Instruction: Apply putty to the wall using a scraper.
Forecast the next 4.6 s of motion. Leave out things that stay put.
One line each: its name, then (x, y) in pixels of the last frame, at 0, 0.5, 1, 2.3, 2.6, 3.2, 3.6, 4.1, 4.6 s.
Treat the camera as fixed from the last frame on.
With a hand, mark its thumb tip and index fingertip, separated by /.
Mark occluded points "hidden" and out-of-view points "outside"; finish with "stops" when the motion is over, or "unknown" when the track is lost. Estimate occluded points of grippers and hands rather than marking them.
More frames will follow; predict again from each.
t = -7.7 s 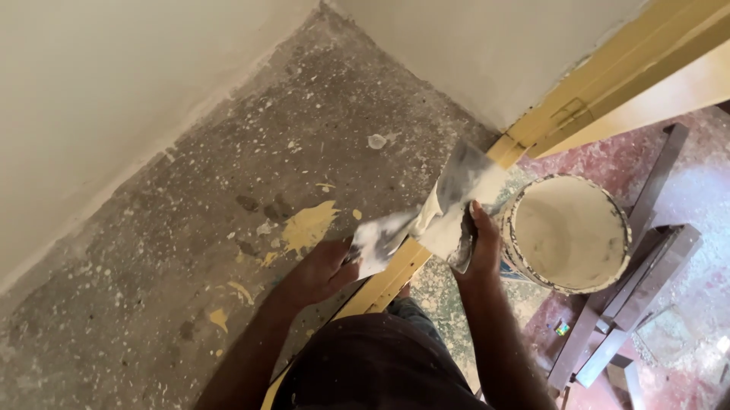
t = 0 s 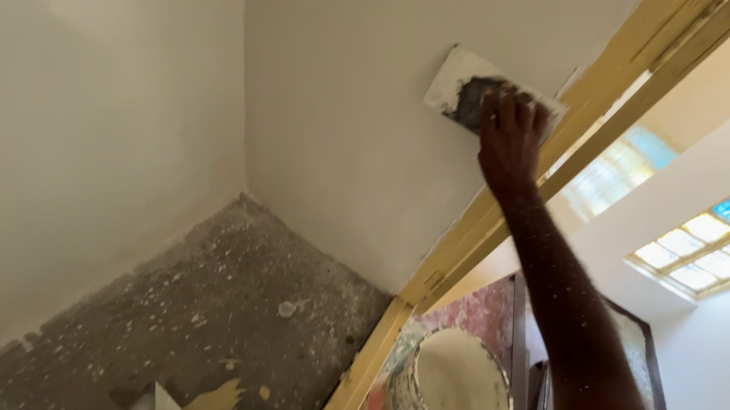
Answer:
wide metal scraper with a thick putty streak: hidden hidden outside (166, 382) (218, 364) (224, 404) outside (213, 401) (308, 376)
wide metal scraper with a half-coated blade: (490, 97) (396, 248) (340, 301) (325, 328) (312, 318) (273, 363) (250, 389) (328, 346) outside
right hand: (498, 127)/(493, 98) (397, 261)/(397, 244) (358, 330)/(349, 311) (335, 338)/(327, 335) (324, 332)/(327, 338) unknown

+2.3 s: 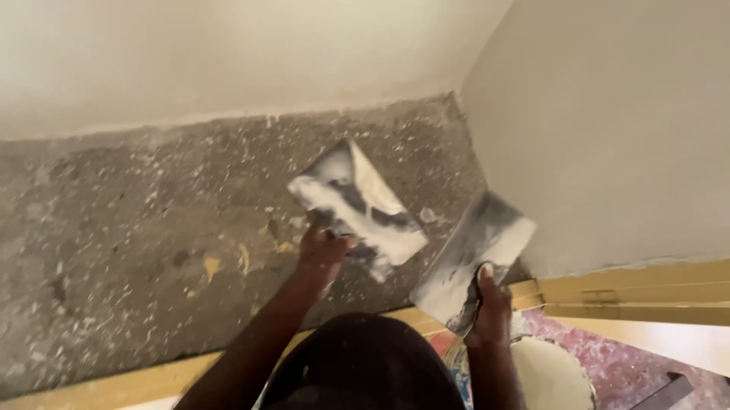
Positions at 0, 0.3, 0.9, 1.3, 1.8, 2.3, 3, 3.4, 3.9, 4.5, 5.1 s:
wide metal scraper with a thick putty streak: (358, 208) (391, 223) (355, 256) (357, 264) (350, 249) (421, 285) (518, 367) (483, 330) (504, 370) (546, 333) (536, 312)
wide metal scraper with a half-coated blade: (474, 260) (471, 244) (414, 255) (384, 260) (450, 276) (476, 370) (534, 387) (585, 406) (532, 406) outside outside
left hand: (352, 241)/(351, 206) (384, 272)/(384, 267) (337, 266)/(323, 241) (338, 262)/(341, 264) (333, 263)/(335, 253) (408, 290)/(407, 268) (512, 372)/(516, 363) (471, 338)/(475, 310) (493, 351)/(490, 351) (528, 336)/(532, 328) (514, 337)/(524, 333)

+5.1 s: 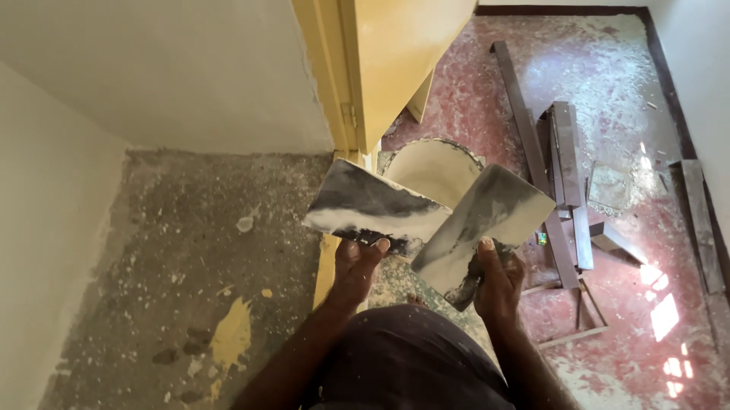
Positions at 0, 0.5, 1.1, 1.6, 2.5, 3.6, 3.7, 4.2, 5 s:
wide metal scraper with a thick putty streak: (374, 210) (432, 235) (429, 230) (403, 218) (319, 282) (302, 338) (311, 332) (292, 346) outside
wide metal scraper with a half-coated blade: (484, 233) (504, 210) (456, 254) (482, 273) (502, 174) (493, 165) (488, 165) (413, 248) (256, 374)
left hand: (385, 244)/(386, 233) (384, 262)/(400, 241) (401, 228)/(406, 231) (401, 242)/(392, 212) (316, 300)/(308, 289) (315, 360)/(314, 358) (318, 359)/(318, 358) (291, 357)/(278, 354) outside
right hand: (487, 244)/(483, 259) (513, 221)/(502, 220) (464, 269)/(460, 251) (492, 278)/(486, 267) (505, 187)/(506, 183) (506, 174)/(515, 181) (498, 175)/(496, 172) (418, 258)/(400, 233) (264, 374)/(265, 369)

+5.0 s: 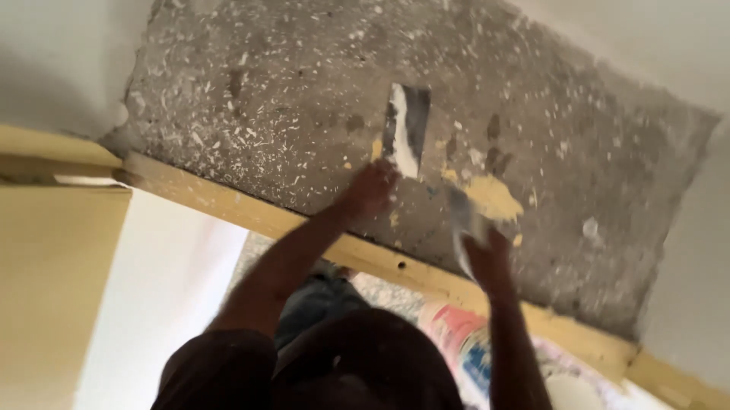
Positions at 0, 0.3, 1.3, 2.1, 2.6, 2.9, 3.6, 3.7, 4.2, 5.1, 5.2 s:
wide metal scraper with a thick putty streak: (406, 130) (404, 122) (408, 122) (408, 123) (401, 111) (399, 112) (396, 103) (396, 103) (399, 104) (401, 114) (403, 116)
wide metal scraper with a half-coated blade: (468, 230) (429, 173) (435, 165) (433, 171) (434, 159) (433, 163) (424, 141) (424, 151) (425, 117) (429, 103) (430, 109)
right hand: (467, 239)/(472, 243) (414, 171)/(402, 152) (413, 149)/(403, 131) (418, 166)/(410, 154) (410, 152)/(408, 143) (416, 155)/(412, 145) (408, 138)/(401, 129) (411, 149)/(401, 135) (405, 121)/(400, 111) (411, 121)/(404, 107) (413, 111)/(410, 102)

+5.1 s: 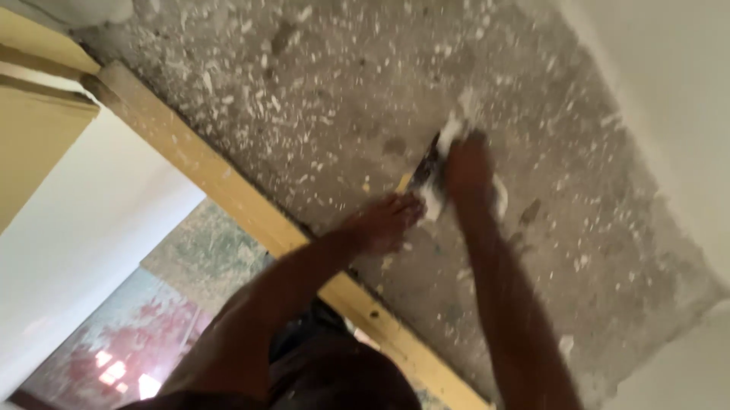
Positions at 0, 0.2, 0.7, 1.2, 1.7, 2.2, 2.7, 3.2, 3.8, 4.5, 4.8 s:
wide metal scraper with a thick putty streak: (441, 166) (442, 170) (447, 156) (445, 161) (444, 165) (434, 157) (436, 163) (448, 154) (439, 151) (452, 144) (442, 147)
wide metal scraper with a half-coated blade: (473, 170) (471, 176) (460, 188) (463, 179) (469, 155) (461, 154) (464, 176) (461, 185) (472, 142) (454, 168) (471, 134)
right hand: (446, 177)/(446, 159) (453, 168)/(455, 156) (448, 184)/(449, 168) (447, 171)/(450, 155) (451, 157)/(449, 137) (443, 161)/(446, 146) (448, 173)/(449, 159) (448, 180)/(449, 168) (451, 149)/(457, 133) (448, 158)/(445, 142) (449, 144)/(453, 125)

